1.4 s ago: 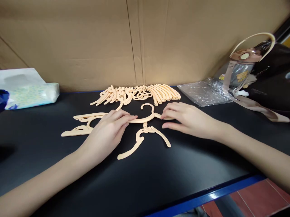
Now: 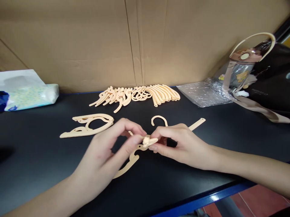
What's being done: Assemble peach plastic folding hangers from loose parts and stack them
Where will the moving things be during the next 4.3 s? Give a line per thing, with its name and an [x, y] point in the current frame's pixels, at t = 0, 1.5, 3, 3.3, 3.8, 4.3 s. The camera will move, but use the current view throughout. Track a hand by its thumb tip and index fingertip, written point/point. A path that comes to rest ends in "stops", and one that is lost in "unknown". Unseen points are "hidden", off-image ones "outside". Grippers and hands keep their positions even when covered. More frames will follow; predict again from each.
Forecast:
peach hanger body with hook: [166, 134] [166, 129] [156, 131] [158, 128] [158, 132] [159, 132]
peach hanger end piece: [149, 142] [130, 177] [127, 132] [126, 136] [125, 133] [126, 133]
left hand: [139, 136]/[143, 138] [149, 188]/[164, 145] [139, 138]/[119, 139] [136, 136]/[118, 140] [136, 139]/[117, 140] [135, 139]/[118, 141]
right hand: [150, 148]/[153, 151] [153, 150]/[155, 153] [159, 134]/[160, 134] [160, 132]/[161, 131] [160, 135]/[161, 135] [160, 135]/[162, 135]

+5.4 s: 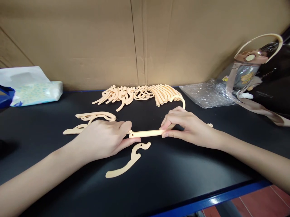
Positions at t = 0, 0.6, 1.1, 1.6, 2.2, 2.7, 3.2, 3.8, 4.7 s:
peach hanger body with hook: [161, 132] [160, 133] [160, 134] [160, 135] [161, 133] [167, 126] [170, 124] [169, 126] [161, 131]
peach hanger end piece: [130, 131] hidden hidden hidden hidden [149, 116] [153, 126] [144, 132] hidden
left hand: [139, 138]/[122, 137] [140, 139]/[123, 140] [137, 138]/[129, 132] [137, 140]/[134, 133] [135, 137]/[136, 131] [128, 127]/[142, 127] [131, 134]/[144, 132] [140, 140]/[146, 133] [122, 130]/[141, 130]
right hand: [162, 135]/[164, 134] [161, 136]/[164, 135] [160, 138]/[164, 136] [161, 139]/[164, 137] [162, 136]/[165, 136] [161, 135]/[166, 126] [159, 138]/[162, 116] [159, 142]/[167, 129] [161, 135]/[163, 127]

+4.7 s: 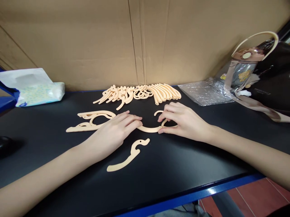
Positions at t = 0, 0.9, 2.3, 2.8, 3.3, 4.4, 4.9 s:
peach hanger body with hook: [159, 128] [142, 127] [135, 130] [135, 135] [126, 127] [119, 127] [117, 128]
peach hanger end piece: hidden [139, 109] [135, 109] [136, 109] [136, 109] [135, 109] [133, 107]
peach hanger end piece: [132, 156] [132, 156] [143, 180] [158, 144] [165, 138] [166, 132] [165, 131]
left hand: [121, 127]/[141, 127] [138, 129]/[143, 123] [137, 127]/[131, 129] [135, 127]/[128, 131] [147, 146]/[155, 138] [144, 140]/[149, 138] [143, 140]/[153, 134]
right hand: [159, 132]/[161, 124] [156, 156]/[144, 138] [155, 155]/[155, 148] [160, 145]/[162, 152] [160, 143]/[166, 137] [159, 136]/[155, 132] [156, 137]/[155, 131]

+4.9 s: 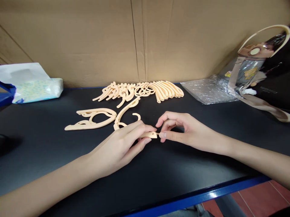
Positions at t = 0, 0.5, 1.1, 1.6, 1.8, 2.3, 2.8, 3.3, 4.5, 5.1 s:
peach hanger body with hook: [118, 127] [117, 126] [117, 126] [117, 125] [118, 125] [118, 126] [120, 123] [121, 124] [131, 141] [146, 141]
peach hanger end piece: [134, 104] [134, 104] [132, 103] [131, 102] [129, 99] [130, 100] [129, 98] [132, 102] [135, 107] [136, 122]
peach hanger end piece: [168, 130] [168, 129] [159, 132] [159, 132] [160, 135] [171, 139] [167, 141] [168, 141] [160, 148] [162, 127]
left hand: [145, 139]/[156, 133] [147, 138]/[155, 130] [149, 137]/[156, 129] [150, 136]/[156, 129] [149, 137]/[156, 132] [149, 140]/[156, 140] [152, 142]/[153, 133] [153, 146]/[153, 136] [137, 124]/[138, 115] [126, 123]/[139, 114]
right hand: [159, 136]/[158, 130] [157, 138]/[159, 138] [157, 134]/[161, 137] [158, 136]/[163, 137] [159, 142]/[162, 140] [162, 147]/[164, 149] [167, 143]/[169, 149] [168, 144]/[165, 147] [158, 171]/[157, 146] [174, 127]/[158, 131]

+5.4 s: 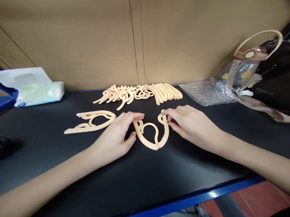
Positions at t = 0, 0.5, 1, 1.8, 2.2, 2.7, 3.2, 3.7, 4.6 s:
peach hanger body with hook: [154, 140] [159, 135] [155, 138] [109, 102] [95, 118] stops
peach hanger end piece: [140, 127] [143, 131] [142, 143] [92, 111] [80, 123] stops
peach hanger end piece: [161, 119] [149, 122] [144, 129] [92, 100] [82, 115] stops
left hand: [135, 131]/[144, 118] [147, 140]/[149, 121] [150, 150]/[151, 123] [104, 115]/[104, 93] [86, 124]/[93, 108] [88, 124]/[94, 110] [89, 124]/[95, 110] [89, 124]/[94, 109] [87, 122]/[95, 107]
right hand: [171, 120]/[164, 118] [163, 125]/[156, 124] [161, 124]/[156, 116] [159, 122]/[155, 124] [158, 127]/[154, 130] [158, 130]/[155, 134] [159, 130]/[155, 134] stops

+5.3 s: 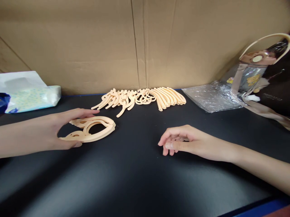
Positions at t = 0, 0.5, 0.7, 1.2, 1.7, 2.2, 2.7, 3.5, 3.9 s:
peach hanger end piece: [102, 103] [102, 103] [102, 103] [102, 103] [102, 103] [102, 103] [105, 99] [100, 99] [104, 90]
right hand: [164, 146]/[161, 150] [164, 145]/[161, 149] [164, 146]/[161, 150] [164, 146]/[161, 150] [164, 145]/[161, 150] [164, 146]/[162, 150] [165, 148]/[161, 151] [165, 148]/[162, 152] [165, 146]/[159, 142]

